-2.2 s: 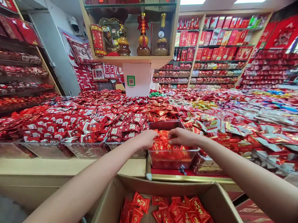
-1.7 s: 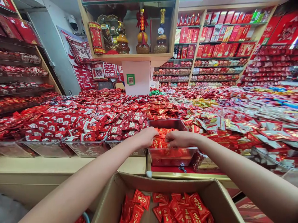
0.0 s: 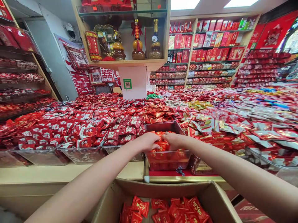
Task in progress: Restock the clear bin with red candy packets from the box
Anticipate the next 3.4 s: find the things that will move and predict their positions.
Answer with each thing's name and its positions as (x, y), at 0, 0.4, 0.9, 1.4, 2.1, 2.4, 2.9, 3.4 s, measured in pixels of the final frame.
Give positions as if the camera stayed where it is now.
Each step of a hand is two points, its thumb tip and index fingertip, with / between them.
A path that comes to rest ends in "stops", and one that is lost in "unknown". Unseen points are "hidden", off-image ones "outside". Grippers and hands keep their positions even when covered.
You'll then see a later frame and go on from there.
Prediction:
left hand: (159, 148)/(157, 147) (158, 149)/(157, 148) (156, 147)/(160, 145) (155, 151)/(163, 146) (157, 144)/(163, 141) (140, 176)/(146, 173) (127, 190)/(131, 187) (128, 192)/(133, 193)
right hand: (170, 150)/(163, 142) (166, 151)/(164, 152) (168, 150)/(169, 151) (164, 150)/(168, 152) (170, 139)/(168, 142) (169, 143)/(168, 140) (168, 127)/(166, 128) (151, 127)/(150, 126)

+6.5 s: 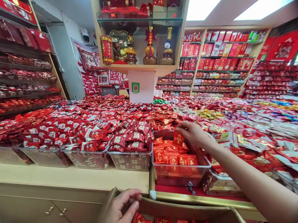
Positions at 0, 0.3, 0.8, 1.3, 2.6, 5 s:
red candy packet with gold lettering: (179, 138) (159, 191) (147, 194) (149, 197) (151, 197) (152, 200)
left hand: (139, 197)/(141, 185) (159, 186)/(152, 164) (149, 181)/(146, 172) (154, 185)/(153, 180) (156, 188)/(155, 184) (157, 194)/(156, 193)
right hand: (176, 130)/(175, 132) (161, 159)/(160, 162) (171, 152)/(176, 158) (170, 161)/(165, 153) (171, 162)/(166, 157) unknown

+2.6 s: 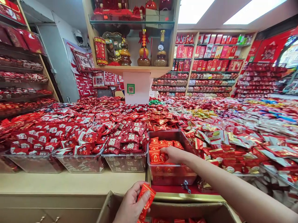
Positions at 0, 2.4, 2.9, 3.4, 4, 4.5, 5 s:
red candy packet with gold lettering: (146, 199) (147, 202) (146, 205) (155, 173) hidden hidden hidden
left hand: (151, 190)/(150, 186) (152, 196)/(151, 195) (152, 196)/(151, 197) (155, 165)/(154, 162) (155, 152)/(156, 156) (153, 151)/(156, 155) (153, 153)/(161, 153)

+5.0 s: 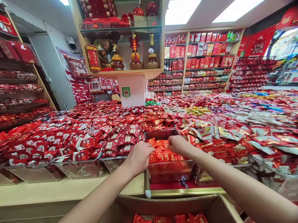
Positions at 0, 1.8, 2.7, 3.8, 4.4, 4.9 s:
red candy packet with gold lettering: hidden (158, 200) (164, 210) (157, 202) (159, 206) (151, 201)
red candy packet with gold lettering: hidden hidden (176, 205) (171, 192) (166, 141) hidden
left hand: (149, 154)/(157, 152) (157, 195)/(154, 193) outside/(170, 199) (170, 206)/(162, 186) (166, 209)/(165, 196) (148, 196)/(152, 178)
right hand: (170, 146)/(170, 146) (167, 222)/outside (175, 193)/(177, 199) (172, 203)/(168, 198) (165, 143)/(166, 140) (162, 145)/(163, 145)

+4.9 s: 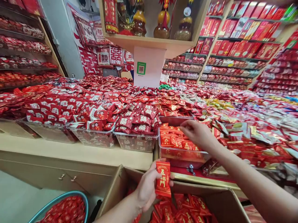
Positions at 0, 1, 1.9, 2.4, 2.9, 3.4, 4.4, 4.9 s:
red candy packet with gold lettering: (163, 179) (174, 181) (174, 185) stops
left hand: (162, 175)/(164, 159) (181, 179)/(182, 172) (179, 182)/(179, 176) (179, 184)/(179, 178) (178, 184)/(178, 179) (180, 186)/(180, 180) (180, 186)/(180, 179) (178, 184)/(178, 178)
right hand: (181, 130)/(181, 130) (184, 177)/(180, 176) (184, 133)/(180, 133) (185, 137)/(180, 137) (191, 138)/(187, 138) (196, 143)/(190, 145) (192, 148)/(196, 151) (184, 142)/(193, 148)

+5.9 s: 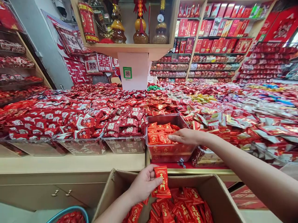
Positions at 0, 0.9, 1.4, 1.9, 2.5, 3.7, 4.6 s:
red candy packet with gold lettering: (162, 182) (162, 189) (155, 183) (140, 181) (158, 196) (154, 195) (153, 190)
red candy packet with gold lettering: hidden hidden hidden (162, 183) (170, 175) (166, 172) (163, 166)
left hand: (165, 179)/(164, 170) (164, 183)/(167, 173) (154, 179)/(158, 168) (147, 165)/(151, 170) (168, 183)/(168, 195) (163, 180)/(154, 188) (160, 174)/(159, 187)
right hand: (169, 138)/(177, 145) (182, 190)/(182, 194) (164, 220)/(168, 213) (156, 190)/(156, 187) (172, 161)/(168, 166) (176, 133)/(174, 136) (172, 144)/(173, 144)

